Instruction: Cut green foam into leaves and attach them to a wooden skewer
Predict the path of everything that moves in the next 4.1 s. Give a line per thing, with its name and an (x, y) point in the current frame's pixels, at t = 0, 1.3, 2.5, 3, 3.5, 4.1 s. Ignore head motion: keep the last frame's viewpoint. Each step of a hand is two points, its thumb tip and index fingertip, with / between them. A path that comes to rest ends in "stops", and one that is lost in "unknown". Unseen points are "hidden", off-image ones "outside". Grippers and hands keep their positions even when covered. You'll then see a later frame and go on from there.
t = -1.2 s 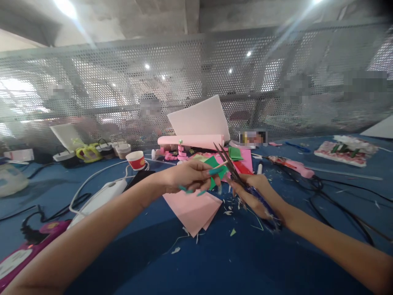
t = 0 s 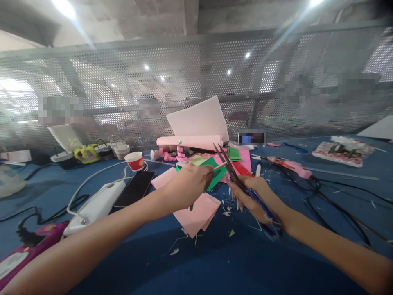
left hand: (203, 180)/(203, 187) (211, 175)/(208, 187) (206, 175)/(206, 187) (214, 172)/(220, 184) (216, 176)/(213, 183) (214, 178)/(210, 189)

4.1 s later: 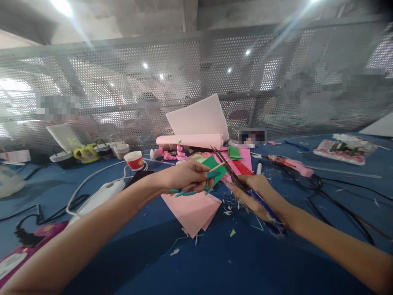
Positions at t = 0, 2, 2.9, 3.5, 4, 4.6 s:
wooden skewer: (200, 176) hidden (205, 183) (206, 180) (205, 182) (202, 194)

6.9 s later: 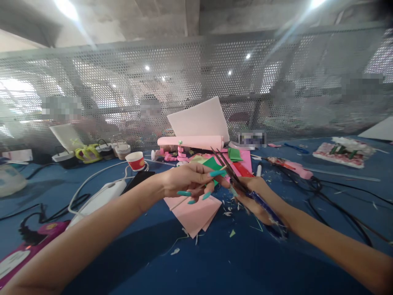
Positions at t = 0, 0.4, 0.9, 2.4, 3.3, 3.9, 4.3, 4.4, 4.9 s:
wooden skewer: (201, 186) (198, 195) (197, 189) (198, 174) (193, 182) (195, 175) (194, 182) (193, 179) (201, 181)
left hand: (216, 178)/(226, 186) (217, 185)/(218, 191) (213, 186)/(213, 194) (199, 176)/(207, 181) (204, 177)/(206, 185) (207, 170)/(207, 179) (206, 177)/(206, 182) (204, 176)/(205, 184) (202, 175)/(209, 175)
right hand: (228, 186)/(234, 196) (224, 191)/(233, 200) (223, 192)/(231, 201) unknown

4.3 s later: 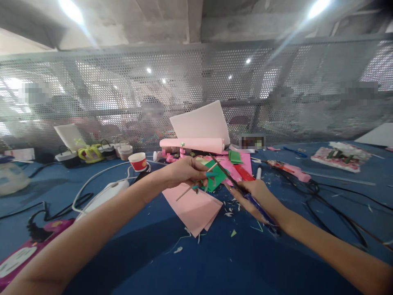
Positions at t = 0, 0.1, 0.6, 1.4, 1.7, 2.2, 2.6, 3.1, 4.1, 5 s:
wooden skewer: (197, 182) (196, 179) (203, 182) (202, 189) (202, 185) (205, 177) (201, 191) (200, 177) (197, 175) (195, 181)
left hand: (209, 178)/(209, 182) (207, 177)/(208, 184) (205, 176)/(211, 176) (216, 186)/(215, 195) (207, 184)/(211, 194) (202, 180)/(209, 182) (214, 192)/(213, 199) (196, 181)/(205, 177) (205, 175)/(207, 185) (209, 179)/(206, 187)

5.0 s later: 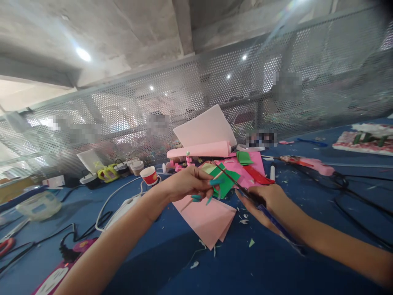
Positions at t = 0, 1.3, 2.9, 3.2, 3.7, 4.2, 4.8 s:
wooden skewer: (201, 191) (209, 193) (208, 189) (206, 185) (210, 204) (208, 188) (205, 195)
left hand: (216, 187)/(214, 195) (218, 196)/(220, 208) (211, 188)/(219, 195) (205, 186)/(215, 183) (223, 197)/(229, 209) (208, 186)/(217, 193) (220, 186)/(219, 195)

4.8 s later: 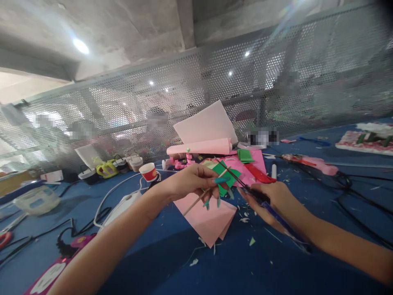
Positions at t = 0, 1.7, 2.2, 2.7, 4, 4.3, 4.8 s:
wooden skewer: (205, 193) (216, 198) (211, 186) (211, 192) (216, 199) (214, 196) (214, 196)
left hand: (221, 184)/(220, 193) (232, 196)/(228, 208) (215, 189)/(221, 195) (224, 193)/(228, 202) (228, 200)/(227, 209) (222, 196)/(221, 208) (222, 197)/(220, 207)
right hand: (239, 196)/(252, 207) (247, 198)/(250, 204) (241, 197)/(251, 209) (241, 198)/(252, 204) (242, 199)/(242, 202) (242, 198)/(243, 204) (243, 198)/(244, 206)

